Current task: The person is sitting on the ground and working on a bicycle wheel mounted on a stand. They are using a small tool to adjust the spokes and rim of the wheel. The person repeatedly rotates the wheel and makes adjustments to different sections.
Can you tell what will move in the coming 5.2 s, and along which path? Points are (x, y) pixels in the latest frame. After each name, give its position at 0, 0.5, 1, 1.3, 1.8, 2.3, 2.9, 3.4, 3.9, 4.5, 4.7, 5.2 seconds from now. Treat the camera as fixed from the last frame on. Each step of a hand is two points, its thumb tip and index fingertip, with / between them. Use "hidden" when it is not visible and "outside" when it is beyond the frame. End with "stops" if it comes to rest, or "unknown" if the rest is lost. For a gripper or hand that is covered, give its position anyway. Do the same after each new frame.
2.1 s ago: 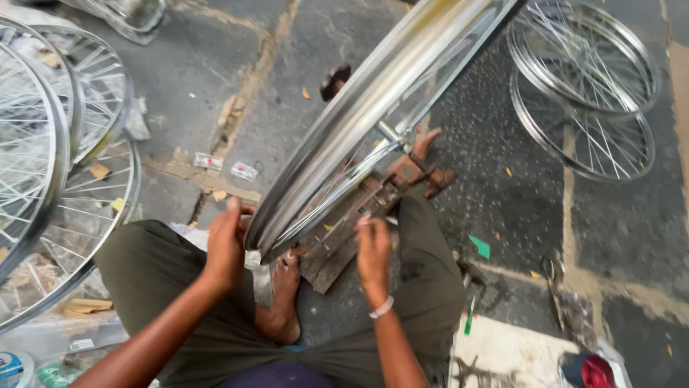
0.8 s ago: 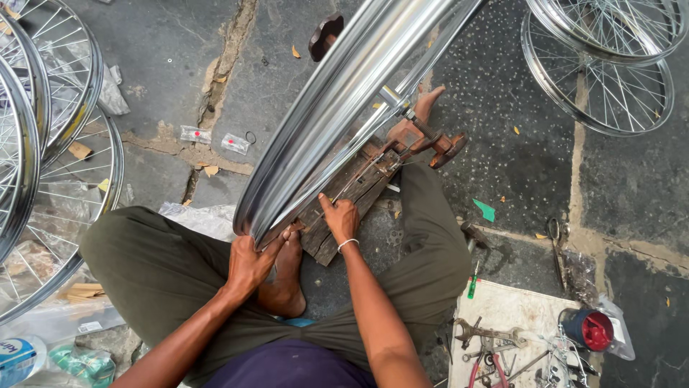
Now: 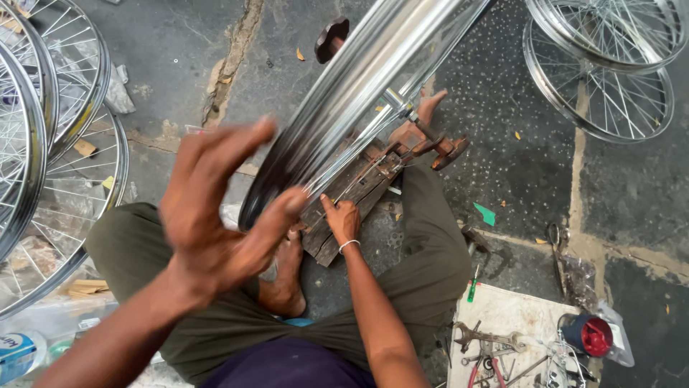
chrome spoked bicycle wheel: (377, 92) (371, 93) (369, 93) (369, 92) (413, 67) (410, 61) (409, 71) (408, 72) (408, 74) (406, 75) (404, 72) (392, 95)
small round metal spoke key: hidden hidden hidden hidden hidden hidden hidden (308, 185) (304, 192) (356, 180) (365, 178) (341, 218)
left hand: (298, 195)/(259, 135) (277, 231)/(262, 206) (288, 232)/(278, 218) (252, 248)/(237, 225) (271, 194)/(266, 202) (271, 180)/(278, 168) (250, 165)/(278, 145) (272, 180)/(271, 158) (271, 187)/(277, 159) (289, 160)/(282, 114) (240, 183)/(258, 175) (232, 215)/(239, 216)
right hand: (322, 196)/(336, 216) (322, 196)/(334, 216) (321, 198)/(340, 219) (325, 200)/(342, 206) (296, 199)/(290, 173) (301, 190)/(288, 157) (330, 165)/(337, 145) (295, 195)/(329, 155) (290, 198)/(296, 169) (340, 154)/(347, 138) (356, 192)/(358, 196) (327, 209)/(344, 220)

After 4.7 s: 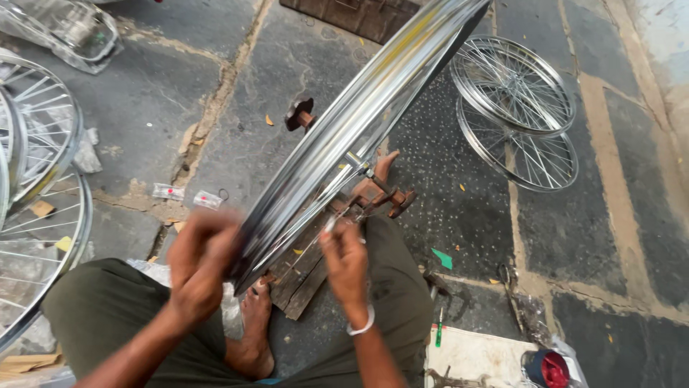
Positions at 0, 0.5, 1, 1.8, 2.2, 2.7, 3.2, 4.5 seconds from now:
chrome spoked bicycle wheel: (355, 140) (347, 160) (330, 169) (330, 174) (330, 174) (335, 161) (339, 156) (333, 159)
small round metal spoke key: (329, 224) (308, 271) hidden hidden hidden hidden hidden hidden
left hand: (226, 227)/(239, 221) (201, 271)/(208, 272) (233, 312)/(235, 304) (259, 303)/(248, 293) (257, 301)/(246, 292) (246, 283)/(214, 229) (311, 229)/(275, 167) (273, 271)/(237, 230)
right hand: (322, 236)/(324, 240) (294, 262)/(310, 273) (288, 262)/(307, 282) (290, 265)/(308, 285) (290, 265)/(309, 285) (291, 264)/(308, 285) (292, 266)/(303, 279) (290, 262)/(308, 282)

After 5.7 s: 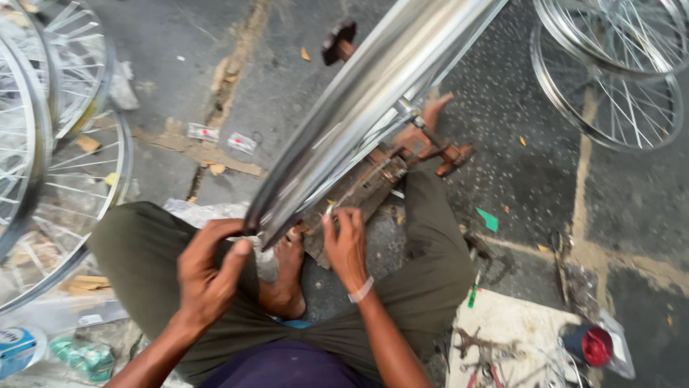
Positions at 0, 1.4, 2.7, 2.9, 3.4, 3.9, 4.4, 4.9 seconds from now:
chrome spoked bicycle wheel: (382, 95) (436, 74) (367, 99) (361, 99) (362, 99) (365, 98) (372, 116) (364, 100)
left hand: (245, 247)/(242, 232) (292, 180)/(296, 155) (249, 226)/(256, 227) (264, 238)/(267, 236) (282, 243)/(273, 229) (286, 242)/(277, 239) (325, 200)/(282, 133) (284, 244)/(278, 228)
right hand: (324, 219)/(331, 216) (306, 175)/(322, 159) (315, 221)/(319, 211) stops

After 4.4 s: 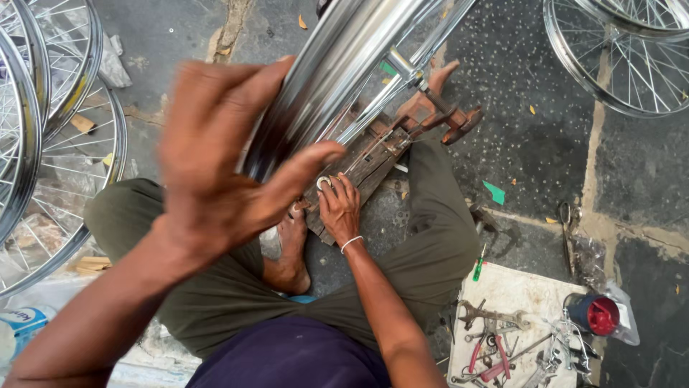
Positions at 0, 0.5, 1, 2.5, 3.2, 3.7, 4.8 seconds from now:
chrome spoked bicycle wheel: (371, 56) (367, 58) (373, 50) (420, 25) (437, 25) (440, 15) (431, 27)
small round metal spoke key: (324, 183) (323, 181) (305, 187) hidden hidden hidden (307, 144)
left hand: (322, 156)/(270, 78) (287, 214)/(280, 198) (239, 214)/(238, 199) (195, 149)/(225, 121) (253, 172)/(260, 151) (263, 164)/(273, 143) (265, 140)/(265, 134)
right hand: (321, 192)/(323, 181) (320, 192)/(323, 182) (303, 196)/(309, 182) (335, 169)/(349, 146) (278, 181)/(267, 152) (276, 179)/(294, 153) (294, 146)/(299, 133)

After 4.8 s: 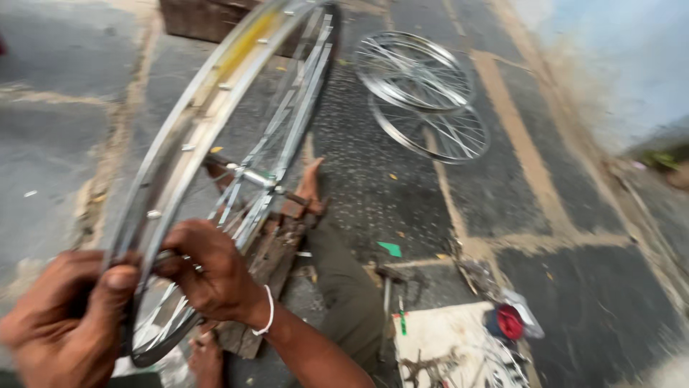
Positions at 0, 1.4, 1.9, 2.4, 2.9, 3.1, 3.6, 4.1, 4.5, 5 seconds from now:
chrome spoked bicycle wheel: (237, 162) (211, 172) (201, 189) (228, 202) (233, 200) (229, 199) (229, 200) (227, 201) (237, 199) (255, 204)
small round metal spoke key: (167, 261) (157, 263) hidden hidden hidden hidden hidden hidden hidden (220, 357)
left hand: (124, 268)/(127, 265) (123, 266)/(130, 260) (139, 225)/(128, 197) (83, 347)/(106, 348) (169, 370)/(166, 358) (181, 364)/(173, 356) (185, 366)/(181, 358) (187, 359)/(183, 353) (151, 321)/(152, 315) (190, 306)/(191, 306)
right hand: (155, 266)/(158, 255) (143, 269)/(143, 245) (218, 220)/(214, 206) (227, 314)/(251, 310) (224, 304)/(250, 318) (225, 304)/(251, 317) (226, 306)/(252, 320) (227, 306)/(254, 320) (231, 302)/(254, 317) (216, 363)/(221, 362)

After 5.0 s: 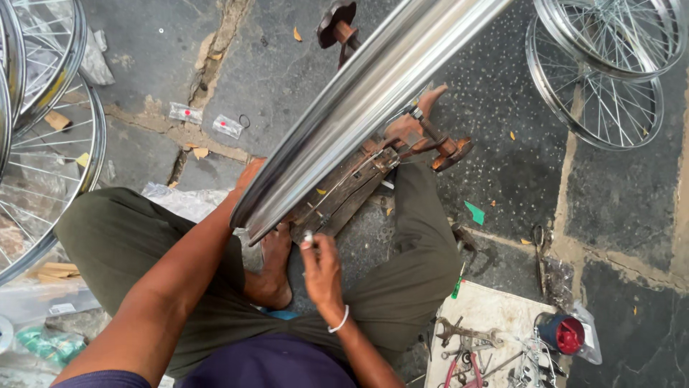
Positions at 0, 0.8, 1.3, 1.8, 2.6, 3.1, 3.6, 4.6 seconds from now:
chrome spoked bicycle wheel: (377, 92) (373, 89) (369, 85) (362, 80) (364, 75) (411, 72) (473, 94) (460, 105)
small round metal spoke key: (309, 238) (264, 252) (265, 268) (260, 258) (265, 246) hidden hidden hidden
left hand: (283, 171)/(283, 171) (284, 170)/(283, 171) (285, 171)/(284, 173) (287, 171)/(284, 175) (284, 165)/(280, 171) (257, 95)/(268, 107) (302, 210)/(303, 200) (274, 232)/(278, 200)
right hand: (305, 243)/(308, 242) (249, 244)/(267, 253) (243, 253)/(267, 269) (239, 238)/(267, 259) (258, 244)/(269, 241) (286, 214)/(296, 198) (314, 233)/(314, 190) (314, 247)/(313, 202)

